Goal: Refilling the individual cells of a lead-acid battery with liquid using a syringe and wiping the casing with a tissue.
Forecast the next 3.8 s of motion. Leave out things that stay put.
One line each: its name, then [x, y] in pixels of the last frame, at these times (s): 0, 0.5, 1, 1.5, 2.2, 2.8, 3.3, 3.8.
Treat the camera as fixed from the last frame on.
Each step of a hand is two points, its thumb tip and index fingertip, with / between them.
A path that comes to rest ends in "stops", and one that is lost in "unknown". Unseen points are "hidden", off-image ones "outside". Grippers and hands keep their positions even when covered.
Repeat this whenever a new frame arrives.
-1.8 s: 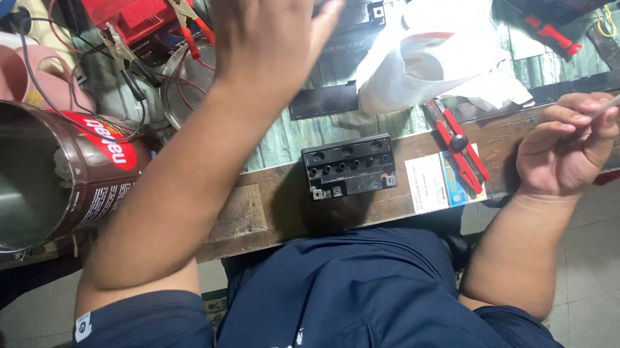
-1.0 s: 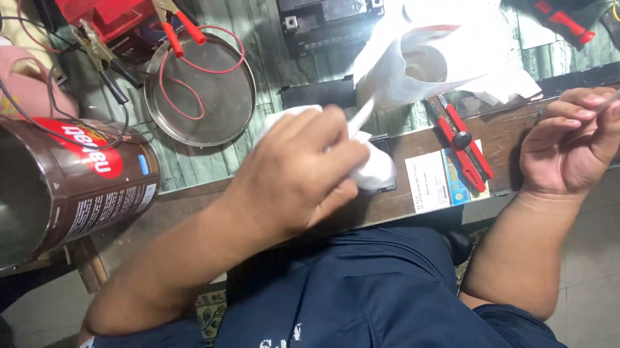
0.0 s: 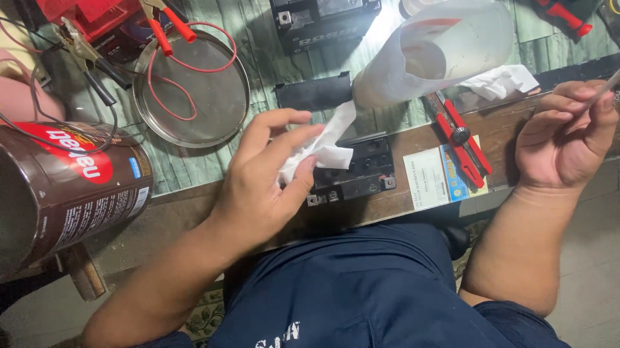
white tissue: [322, 147] [370, 151] [378, 159] [382, 159] [369, 170] [369, 163] [392, 133] [337, 117]
left hand: [309, 158]/[318, 129] [338, 171]/[346, 166] [348, 170]/[350, 171] [347, 162]/[343, 182] [370, 166]/[341, 198] [343, 171]/[339, 185] [373, 137]/[378, 153] [318, 114]/[339, 112]

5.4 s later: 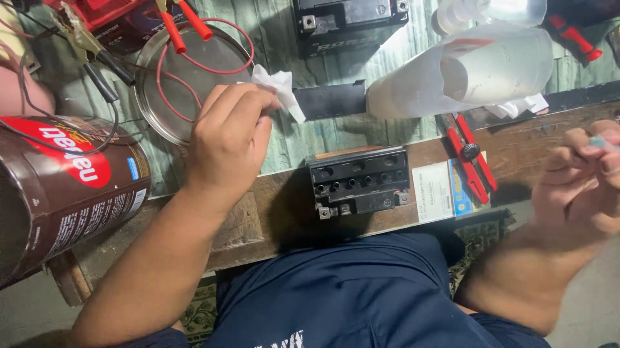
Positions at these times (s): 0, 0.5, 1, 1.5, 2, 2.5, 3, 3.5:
white tissue: [277, 91] [282, 88] [264, 83] stops
thin syringe with blue needle hub: [603, 147] [603, 150] [568, 45] [571, 9] outside [539, 22] stops
left hand: [256, 113]/[273, 108] [278, 111]/[291, 104] [314, 135]/[318, 129] outside/[551, 34] [540, 32]/outside [498, 38]/outside [520, 34]/outside [517, 35]/outside
right hand: [607, 159]/[613, 150] outside [610, 29]/[607, 20] [548, 15]/outside [548, 16]/[550, 10] [571, 29]/[548, 36] [574, 39]/[548, 36] [593, 38]/[554, 53]

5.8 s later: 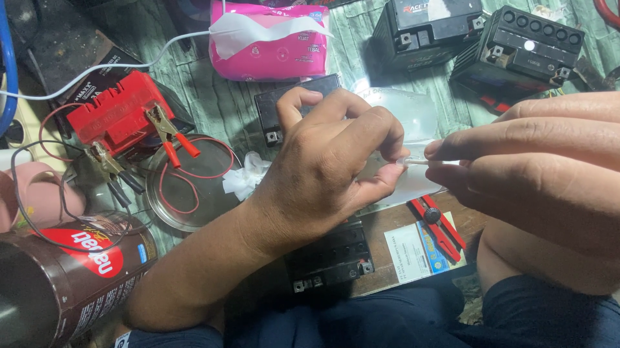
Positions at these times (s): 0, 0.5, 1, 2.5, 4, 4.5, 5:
thin syringe with blue needle hub: [415, 161] [418, 163] [420, 163] [426, 166] hidden [444, 304] [440, 298]
left hand: [394, 162]/[392, 156] [394, 162]/[392, 156] [394, 164]/[392, 158] [396, 169]/[395, 167] [321, 309]/[283, 242] [323, 291]/[304, 223] [321, 288]/[303, 224]

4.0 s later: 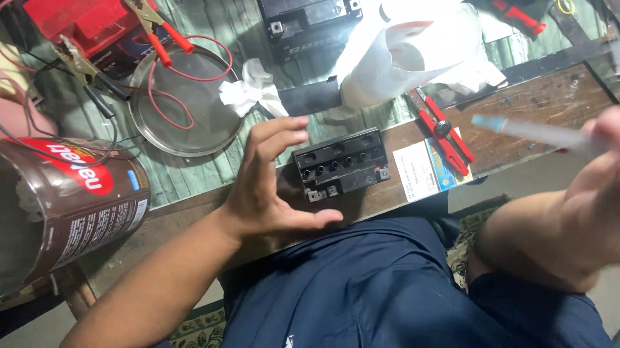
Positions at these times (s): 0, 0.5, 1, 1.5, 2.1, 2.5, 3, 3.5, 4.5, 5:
thin syringe with blue needle hub: hidden [477, 189] [473, 183] [467, 170] [453, 152] stops
left hand: [341, 219]/[303, 140] [341, 203]/[321, 126] [339, 201]/[321, 127] stops

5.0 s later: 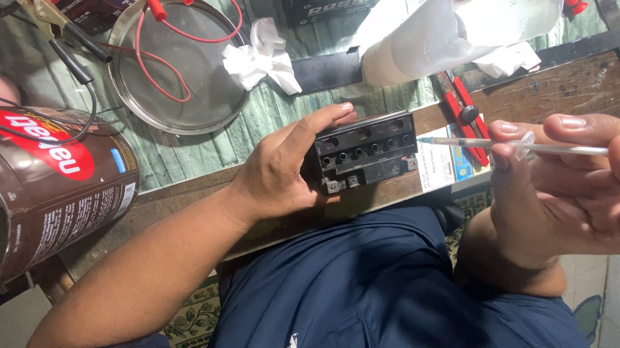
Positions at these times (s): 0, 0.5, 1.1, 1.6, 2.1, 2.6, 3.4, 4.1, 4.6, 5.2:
thin syringe with blue needle hub: [504, 145] [502, 146] [496, 146] [491, 145] [514, 157] outside outside outside stops
short wide clear syringe: hidden hidden hidden hidden hidden outside outside outside [610, 114] [466, 139]
left hand: [353, 187]/[345, 108] [354, 186]/[344, 109] [353, 187]/[344, 108] [354, 188]/[344, 108] [356, 190]/[343, 110] [354, 189]/[344, 107] [362, 196]/[348, 106] [358, 198]/[349, 106] [353, 196]/[349, 105] [360, 196]/[350, 105]
right hand: [504, 134]/[618, 147] [507, 139]/[598, 146] [511, 142]/[581, 149] [508, 144]/[567, 153] [540, 170]/[600, 175] outside outside outside outside [480, 135]/[516, 139]

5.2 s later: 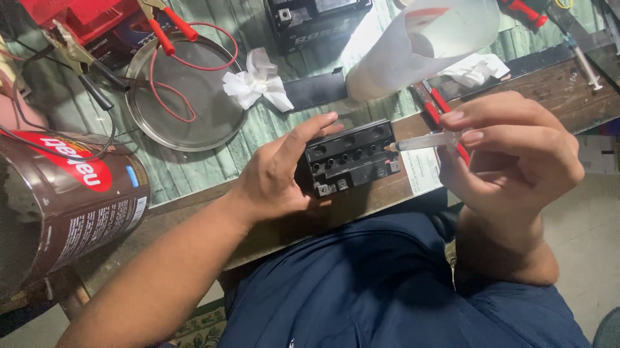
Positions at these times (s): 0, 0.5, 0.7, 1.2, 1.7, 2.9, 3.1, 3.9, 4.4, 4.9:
short wide clear syringe: [431, 141] [413, 144] [408, 143] [394, 149] [389, 151] [388, 151] [391, 151] [399, 152] [408, 154] [416, 155]
left hand: [346, 200]/[330, 119] [348, 197]/[331, 119] [346, 192]/[332, 118] [345, 191]/[332, 120] [351, 198]/[335, 115] [390, 155]/[399, 118] [388, 153]/[394, 115] [378, 148]/[389, 124] [379, 143]/[381, 149] [376, 138]/[378, 144]
right hand: [441, 136]/[470, 138] [424, 141]/[446, 142] [414, 142]/[435, 141] [401, 151]/[416, 153] [403, 153]/[407, 155] [398, 152]/[408, 154] [397, 155]/[412, 157] [399, 155]/[444, 151] [415, 152]/[450, 165] [428, 164]/[488, 167]

